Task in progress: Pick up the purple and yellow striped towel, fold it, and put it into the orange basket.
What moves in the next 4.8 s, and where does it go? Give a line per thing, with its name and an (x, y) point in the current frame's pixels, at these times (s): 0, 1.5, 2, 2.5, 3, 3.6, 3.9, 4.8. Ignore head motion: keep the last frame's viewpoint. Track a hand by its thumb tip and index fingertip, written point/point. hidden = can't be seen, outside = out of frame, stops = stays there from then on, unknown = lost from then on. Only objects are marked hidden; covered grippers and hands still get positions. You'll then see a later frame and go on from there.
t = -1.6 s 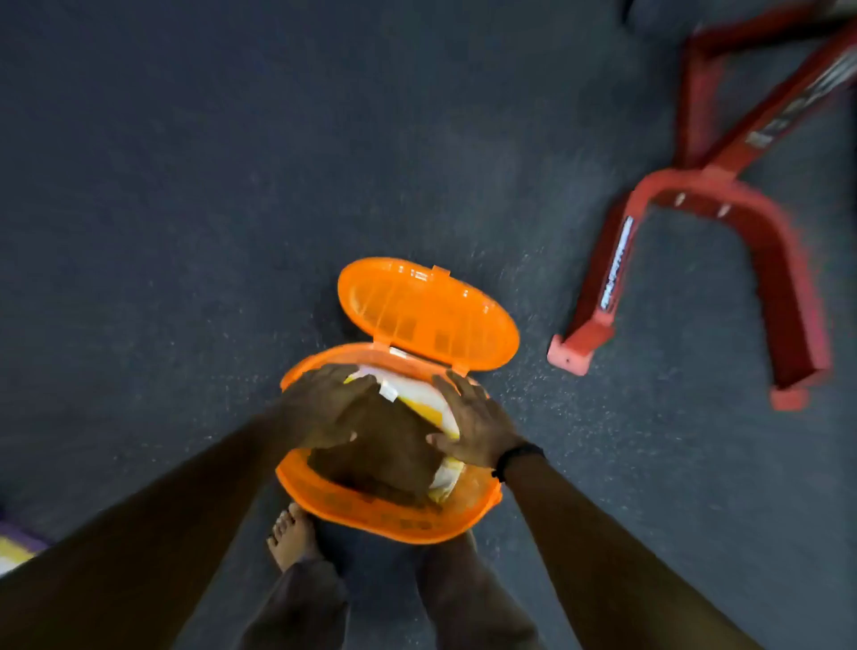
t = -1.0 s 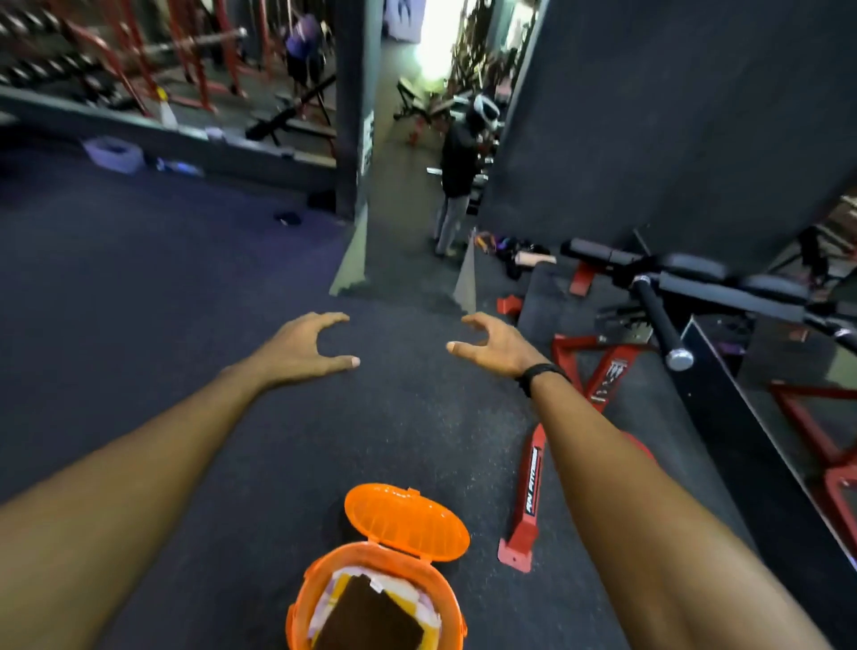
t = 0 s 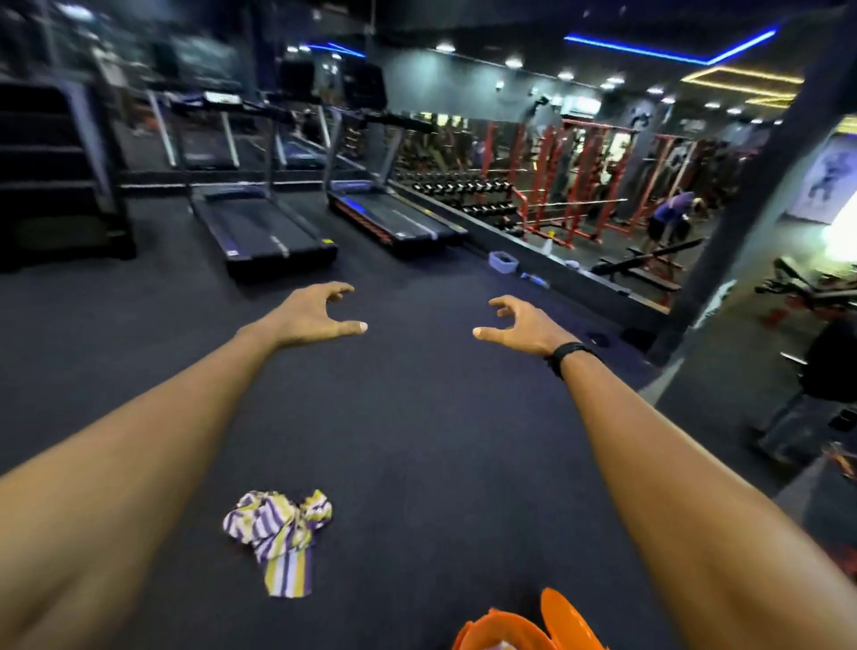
purple and yellow striped towel: (279, 532) (279, 532) (279, 532) (277, 536) (268, 473) (317, 312) (341, 277) (359, 396)
left hand: (356, 328)/(342, 289) (213, 394)/(207, 388) (247, 501)/(246, 495) (218, 575)/(219, 567) (267, 419)/(269, 411) (281, 242)/(284, 226) (300, 186)/(305, 165) (396, 255)/(430, 231)
right hand: (465, 329)/(481, 302) (270, 395)/(283, 389) (294, 533)/(303, 531) (297, 572)/(304, 572) (303, 434)/(300, 430) (348, 230)/(339, 220) (362, 171)/(361, 155) (492, 259)/(522, 230)

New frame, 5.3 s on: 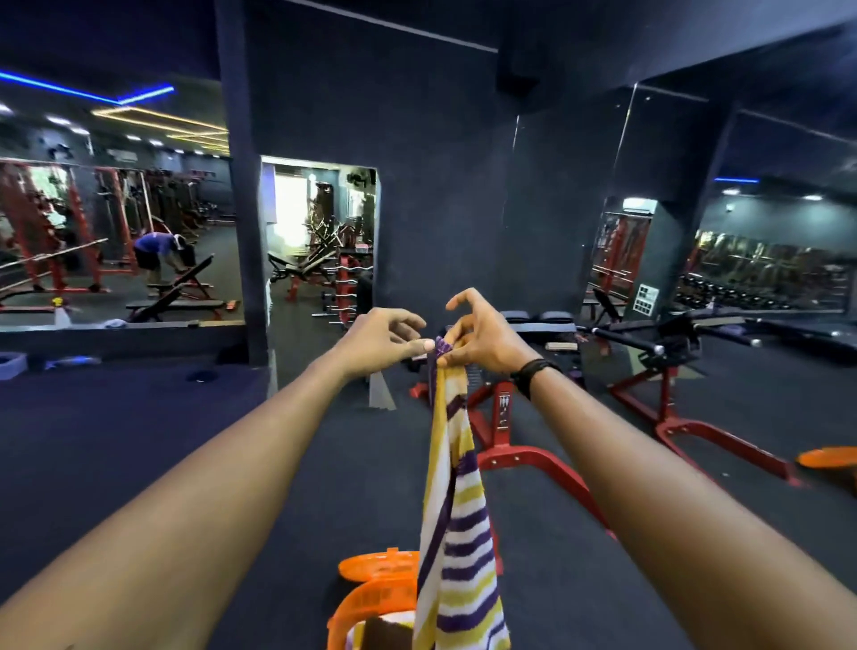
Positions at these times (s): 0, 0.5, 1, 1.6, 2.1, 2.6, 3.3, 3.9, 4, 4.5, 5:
purple and yellow striped towel: (457, 516) (528, 483) (475, 398) (469, 361) (482, 374) (468, 389) (479, 383) (486, 376) (483, 378) (472, 367) (462, 374)
left hand: (434, 348)/(427, 334) (488, 319)/(485, 326) (481, 318)/(463, 320) (431, 270)/(428, 279) (452, 293)/(440, 304) (425, 291)/(423, 305) (439, 323)/(446, 314) (463, 325)/(456, 319) (455, 332)/(453, 321) (408, 298)/(420, 299) (354, 297)/(361, 295)
right hand: (441, 367)/(451, 316) (518, 387)/(521, 382) (474, 328)/(483, 335) (490, 327)/(491, 329) (482, 326)/(487, 326) (464, 326)/(467, 324) (460, 329)/(460, 320) (451, 317)/(470, 330) (450, 319)/(468, 334) (495, 373)/(502, 362) (493, 313)/(508, 321)

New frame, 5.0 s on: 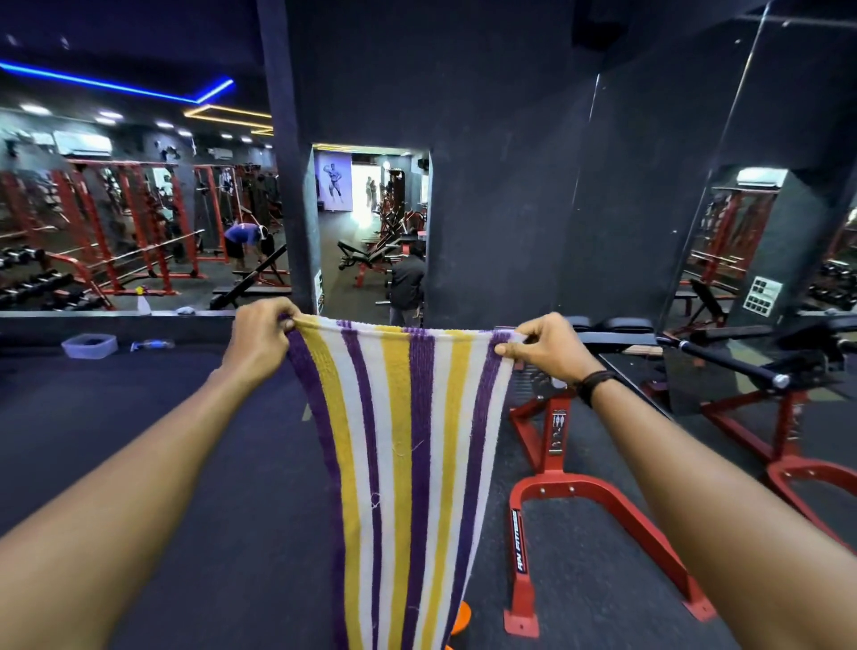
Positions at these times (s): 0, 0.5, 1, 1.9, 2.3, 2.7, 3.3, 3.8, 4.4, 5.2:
purple and yellow striped towel: (406, 469) (427, 506) (444, 492) (460, 472) (444, 469) (440, 493) (437, 459) (435, 437) (433, 501) (441, 462)
left hand: (281, 323)/(293, 321) (331, 343)/(340, 343) (368, 359)/(367, 367) (406, 400)/(398, 392) (391, 403)/(393, 389) (390, 356)/(386, 360) (368, 318)/(367, 318) (364, 310)/(363, 298) (360, 389)/(352, 383) (376, 392)/(375, 388)
right hand: (490, 351)/(518, 363) (508, 366)/(510, 351) (523, 368)/(520, 379) (521, 390)/(508, 389) (524, 389)/(506, 387) (521, 358)/(512, 364) (535, 334)/(527, 334) (538, 322)/(537, 316) (533, 393)/(545, 390) (504, 396)/(500, 396)

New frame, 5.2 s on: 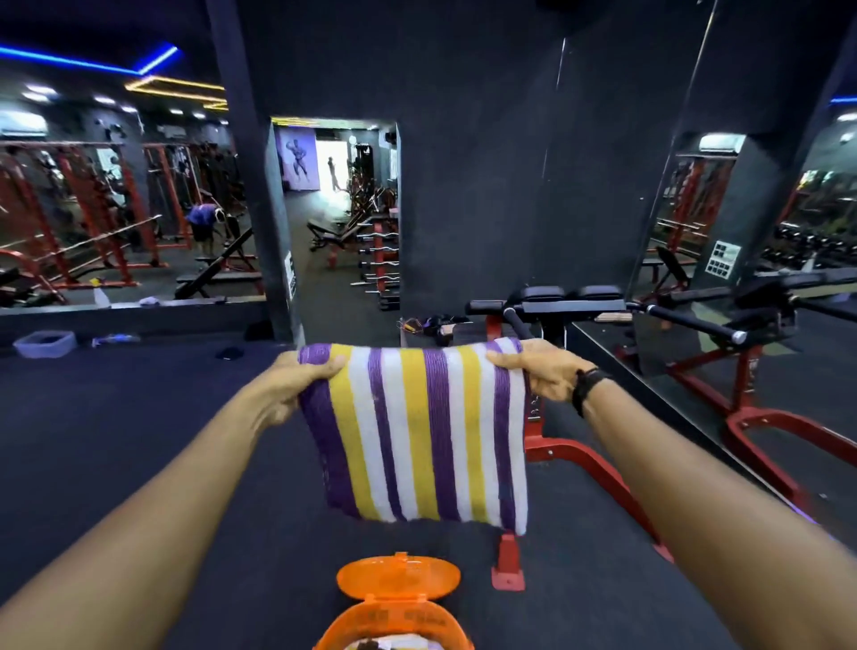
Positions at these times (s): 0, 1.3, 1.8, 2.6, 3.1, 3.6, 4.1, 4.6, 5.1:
purple and yellow striped towel: (422, 432) (421, 437) (439, 464) (403, 362) (426, 358) (479, 508) (461, 605) outside outside
left hand: (352, 367)/(352, 364) (363, 362)/(343, 367) (421, 329)/(416, 368) (333, 299)/(335, 288) (317, 340)/(311, 335) (335, 497)/(326, 478) (323, 572)/(318, 560) (327, 561)/(323, 546) (305, 479)/(299, 462)
right hand: (481, 363)/(477, 364) (478, 353)/(500, 354) (413, 379)/(405, 363) (469, 406)/(457, 382) (458, 317)/(457, 308) (472, 468)/(478, 458) (454, 569)/(458, 554) (430, 548)/(442, 530) (398, 451)/(410, 435)

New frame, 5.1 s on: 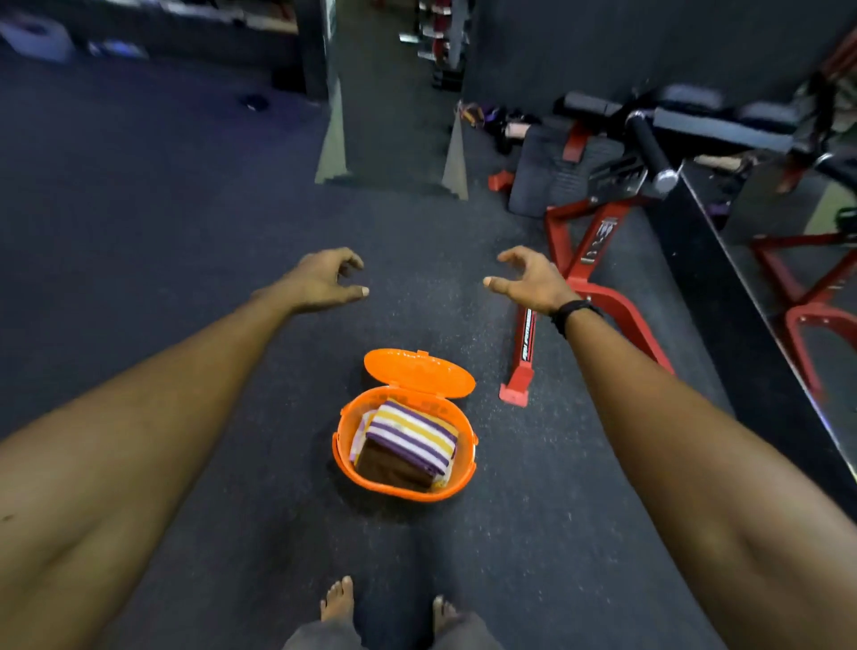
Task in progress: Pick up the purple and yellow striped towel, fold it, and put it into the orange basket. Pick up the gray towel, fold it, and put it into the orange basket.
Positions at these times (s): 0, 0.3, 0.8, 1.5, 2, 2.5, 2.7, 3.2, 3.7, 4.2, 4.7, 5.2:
left hand: (367, 285)/(359, 261) (316, 210)/(287, 170) outside unknown
right hand: (485, 278)/(500, 259) (468, 184)/(479, 151) (87, 129)/(91, 8) unknown

